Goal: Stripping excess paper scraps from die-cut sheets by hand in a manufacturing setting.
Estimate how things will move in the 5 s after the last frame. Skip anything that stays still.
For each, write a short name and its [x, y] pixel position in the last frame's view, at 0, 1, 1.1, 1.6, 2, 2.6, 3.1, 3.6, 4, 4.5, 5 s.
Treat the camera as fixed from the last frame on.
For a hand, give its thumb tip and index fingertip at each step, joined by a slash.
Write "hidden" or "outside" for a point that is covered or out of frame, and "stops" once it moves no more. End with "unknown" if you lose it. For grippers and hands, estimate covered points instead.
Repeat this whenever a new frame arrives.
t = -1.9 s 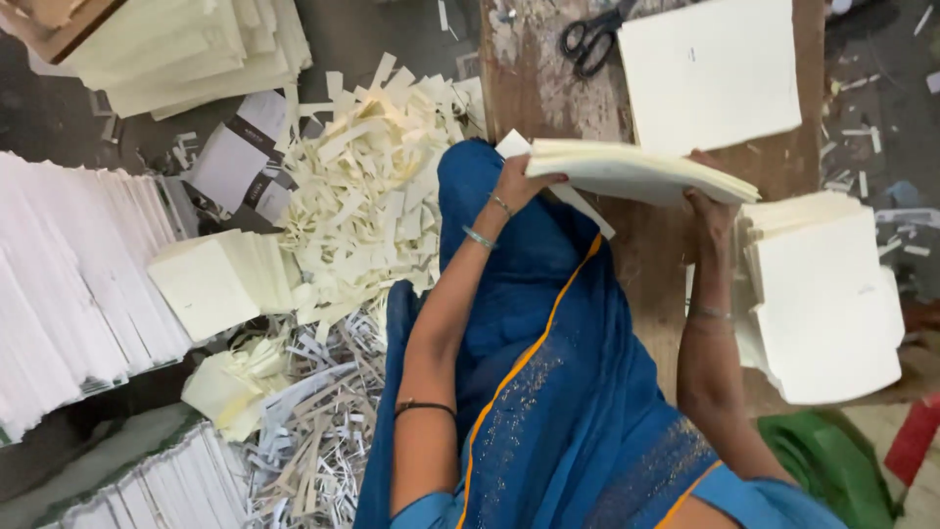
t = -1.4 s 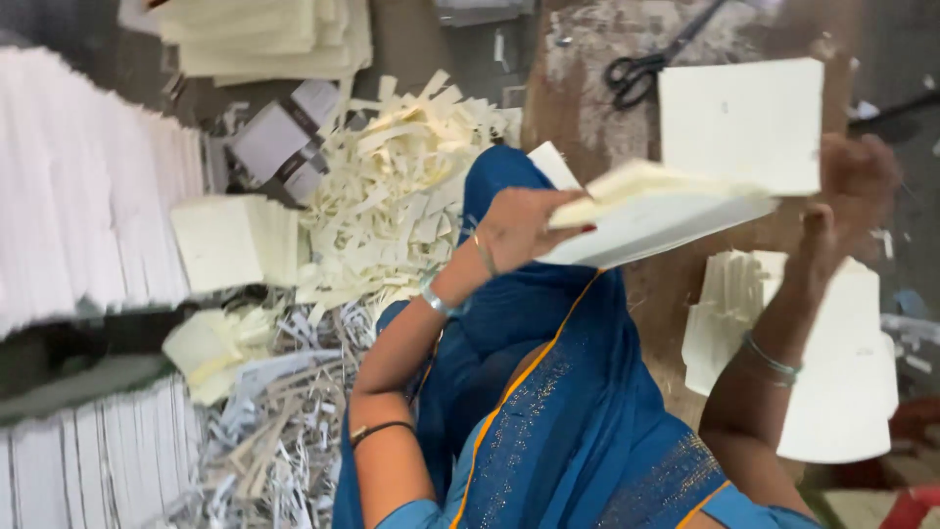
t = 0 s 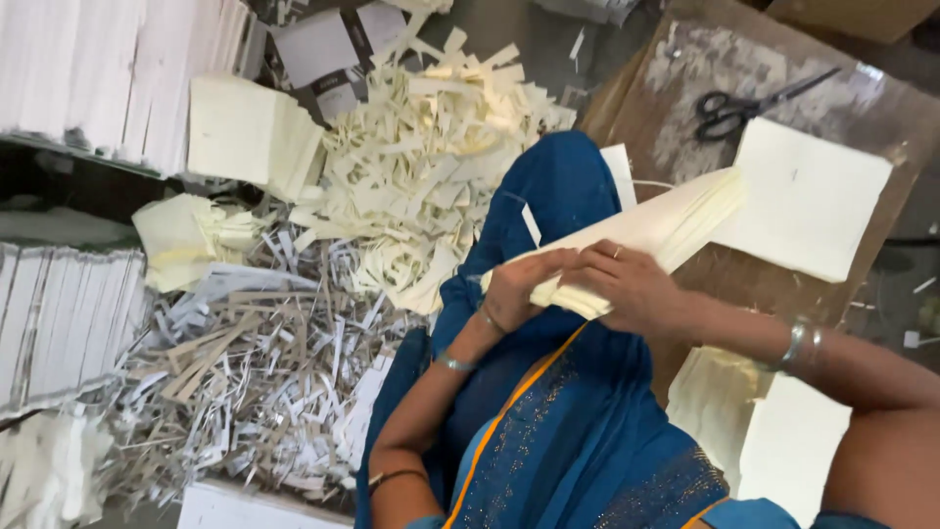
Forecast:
stack of cream die-cut sheets: [632, 242] [578, 242] [570, 240] [601, 257] [628, 269] [621, 275] [619, 242] [603, 258] [600, 268] [559, 264] [596, 243]
left hand: [564, 289]/[570, 253] [517, 276]/[520, 256] [508, 276]/[507, 257] [531, 296]/[535, 274] [546, 305]/[547, 289] [546, 317]/[555, 294] [573, 271]/[560, 251] [575, 271]/[572, 253] [572, 263]/[578, 251] [625, 249]/[624, 249] [645, 217]/[642, 203]
right hand: [594, 307]/[567, 275] [720, 195]/[680, 219] [777, 187]/[716, 216] [835, 165]/[775, 171] [919, 143]/[874, 148] [630, 307]/[603, 249] [586, 276]/[581, 259] [636, 262]/[671, 186] [626, 270]/[638, 238] unknown

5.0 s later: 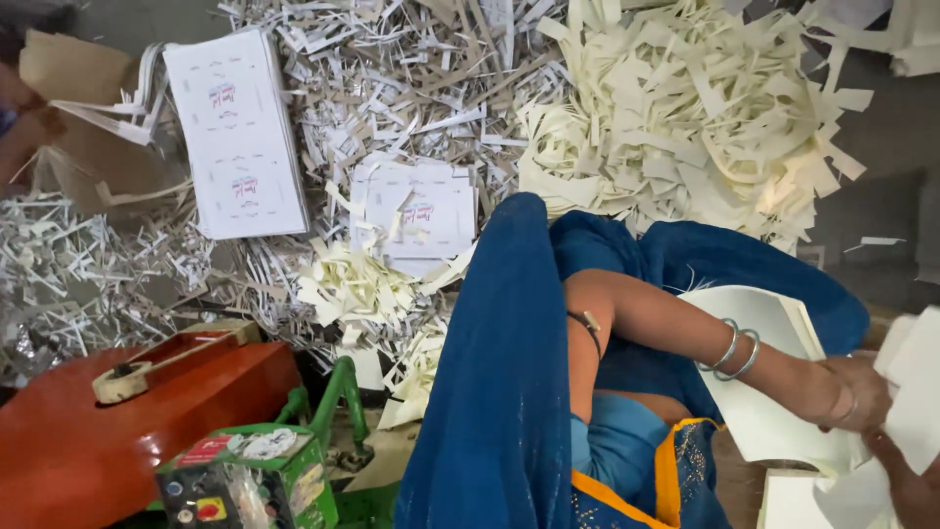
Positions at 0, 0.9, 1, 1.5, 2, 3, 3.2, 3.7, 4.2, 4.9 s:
stack of cream die-cut sheets: [764, 375] [776, 352] [776, 345] [813, 336] [921, 354] [843, 375] [877, 364] [850, 341] [817, 351] [804, 301]
bunch of cream paper offcuts: hidden hidden hidden [874, 504] outside [812, 447] [802, 446] [789, 419] [820, 436] [801, 440]
left hand: [830, 424]/[846, 417] [839, 363]/[848, 357] [839, 351]/[853, 345] [819, 293]/[830, 278] [833, 316]/[912, 314] [816, 312]/[939, 318] [808, 323]/[884, 323] [810, 339]/[831, 337] [799, 366]/[823, 371] [764, 234]/[774, 217]

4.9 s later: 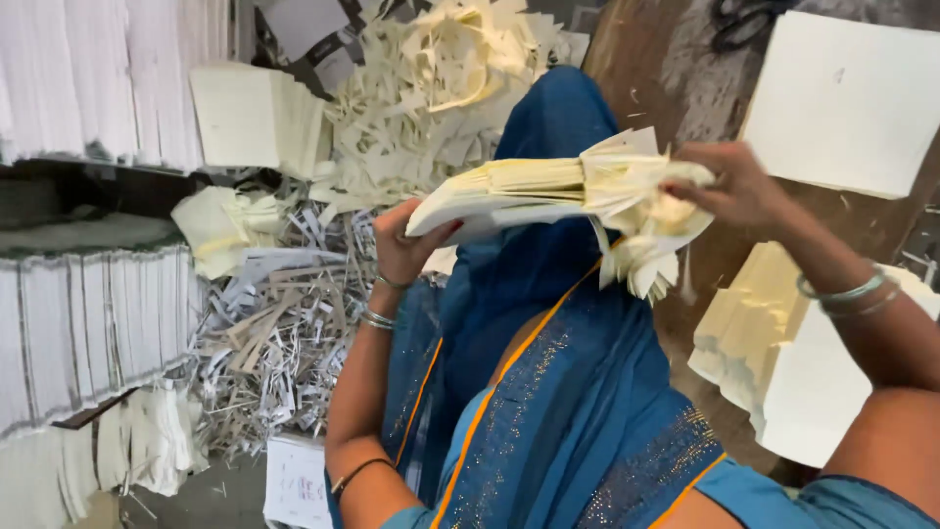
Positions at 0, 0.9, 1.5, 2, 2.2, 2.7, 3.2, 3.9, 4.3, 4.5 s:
stack of cream die-cut sheets: [521, 194] [561, 222] [505, 181] [287, 256] [252, 260] [508, 234] [783, 299] [842, 419] [887, 415] [887, 415]
bunch of cream paper offcuts: [649, 213] [700, 179] [692, 201] [626, 69] [382, 64] [406, 63] hidden hidden hidden hidden
left hand: [455, 223]/[444, 212] [505, 235]/[495, 216] [452, 197]/[454, 192] [292, 270]/[278, 271] [270, 323]/[247, 326] [464, 250]/[462, 224] [659, 255]/[661, 218] [648, 217]/[632, 207] [655, 215]/[642, 207] [656, 219]/[651, 211]
right hand: [658, 205]/[658, 180] [654, 240]/[664, 200] [779, 206]/[784, 178] [603, 28]/outside [385, 80]/[396, 20] [542, 246]/[524, 192] [731, 309]/[755, 298] [770, 449]/[757, 431] unknown

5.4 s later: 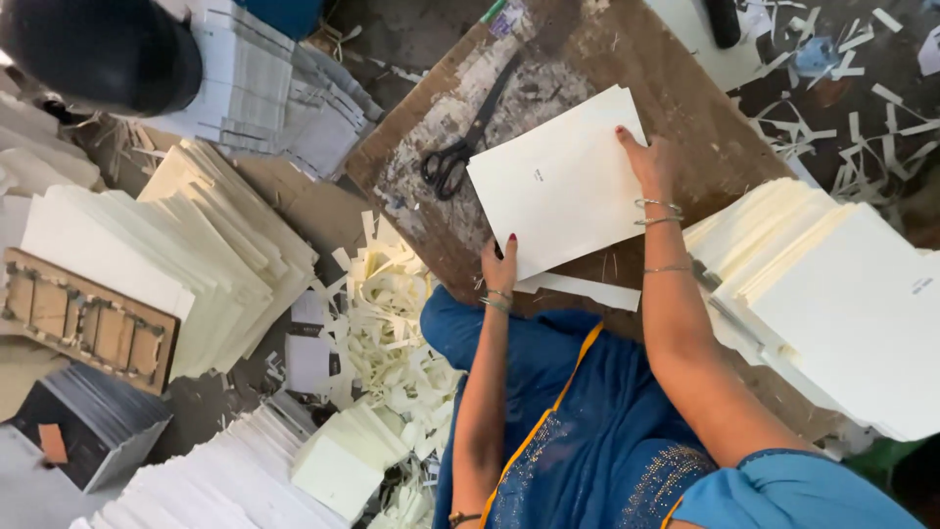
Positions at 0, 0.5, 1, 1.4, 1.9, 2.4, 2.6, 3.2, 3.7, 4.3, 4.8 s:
stack of cream die-cut sheets: [561, 181] [548, 188] [529, 218] [538, 214] [536, 200] [544, 199] [534, 203] [499, 349] [542, 335] [550, 346] [539, 352]
left hand: [513, 239]/[502, 235] [507, 234]/[492, 226] [483, 263]/[472, 254] [483, 259]/[468, 247] [484, 252]/[469, 240] [488, 249]/[480, 242] [476, 256]/[470, 246] [495, 414]/[472, 389] [537, 418]/[520, 398] [525, 419]/[505, 398] [518, 415]/[492, 392]
right hand: [615, 132]/[647, 141] [595, 192]/[613, 154] [572, 223]/[573, 191] [570, 213]/[571, 190] [579, 217]/[583, 189] [573, 212]/[577, 191] [567, 210]/[575, 191] [478, 438]/[461, 397] [478, 420]/[480, 392] [486, 416]/[491, 395] [532, 416]/[505, 400]

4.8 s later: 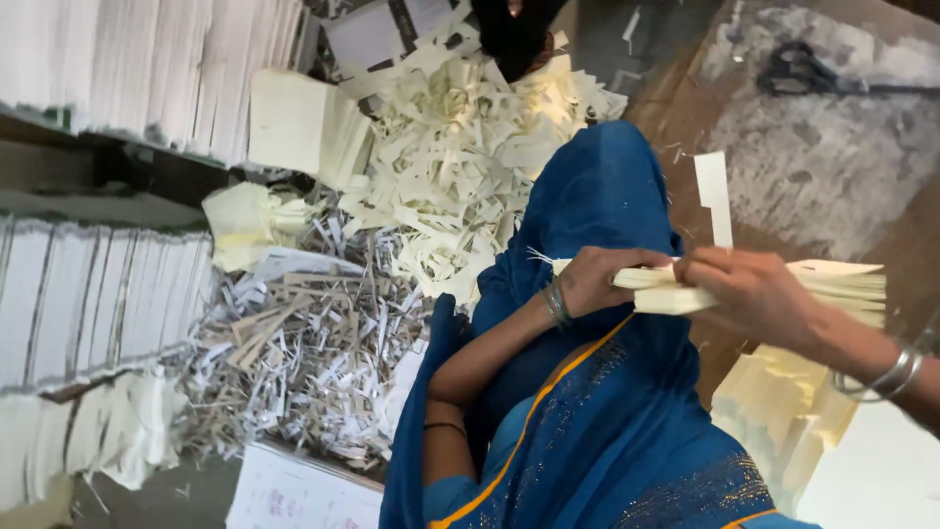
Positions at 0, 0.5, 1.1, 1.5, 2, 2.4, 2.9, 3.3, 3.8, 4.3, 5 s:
stack of cream die-cut sheets: [749, 287] [751, 288] [698, 283] [709, 252] [743, 271] [744, 244] [673, 218] [696, 220] [679, 236] [675, 231] [650, 236]
left hand: [650, 295]/[666, 260] [656, 302]/[660, 273] [589, 264]/[594, 246] [602, 271]/[607, 251] [649, 286]/[652, 264] [617, 267]/[619, 246] [642, 230]/[625, 212] [621, 249]/[627, 224] [669, 238]/[661, 203] [670, 239]/[666, 211] [653, 232]/[632, 212]
right hand: [681, 310]/[684, 278] [684, 292]/[681, 264] outside outside outside [842, 376]/[868, 337] [704, 265]/[731, 205] [758, 249]/[779, 185] [732, 233]/[741, 203] [702, 247]/[719, 222] [734, 222]/[739, 222]

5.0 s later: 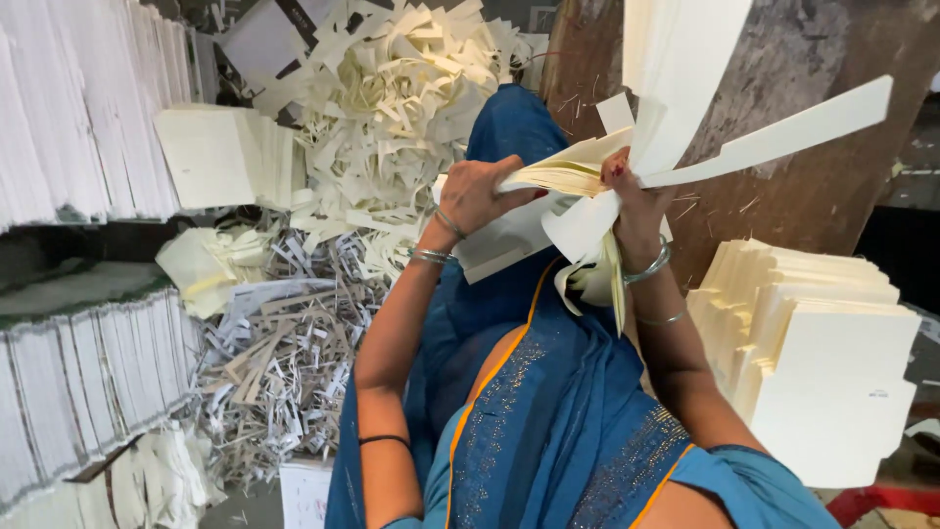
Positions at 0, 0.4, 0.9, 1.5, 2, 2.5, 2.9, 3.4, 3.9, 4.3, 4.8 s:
stack of cream die-cut sheets: [536, 198] [461, 153] [474, 207] [476, 215] [490, 200] [465, 203] [491, 196] [473, 202] [481, 214] [472, 220] [502, 222]
left hand: [538, 193]/[515, 177] [433, 183]/[427, 169] [435, 226]/[408, 223] [452, 236]/[425, 235] [445, 225]/[431, 215] [446, 222]/[428, 180] [441, 223]/[433, 187] [444, 220]/[425, 177] [476, 233]/[478, 194] [471, 230]/[475, 207] [468, 221]/[484, 186]
right hand: [610, 164]/[616, 162] [632, 117]/[622, 130] [676, 108]/[660, 143] [501, 184]/[505, 178] [525, 172]/[542, 133] [445, 229]/[442, 197] [540, 187]/[568, 140] [488, 202]/[495, 137] [514, 175]/[507, 158] [487, 202]/[486, 185] [536, 168]/[526, 163]

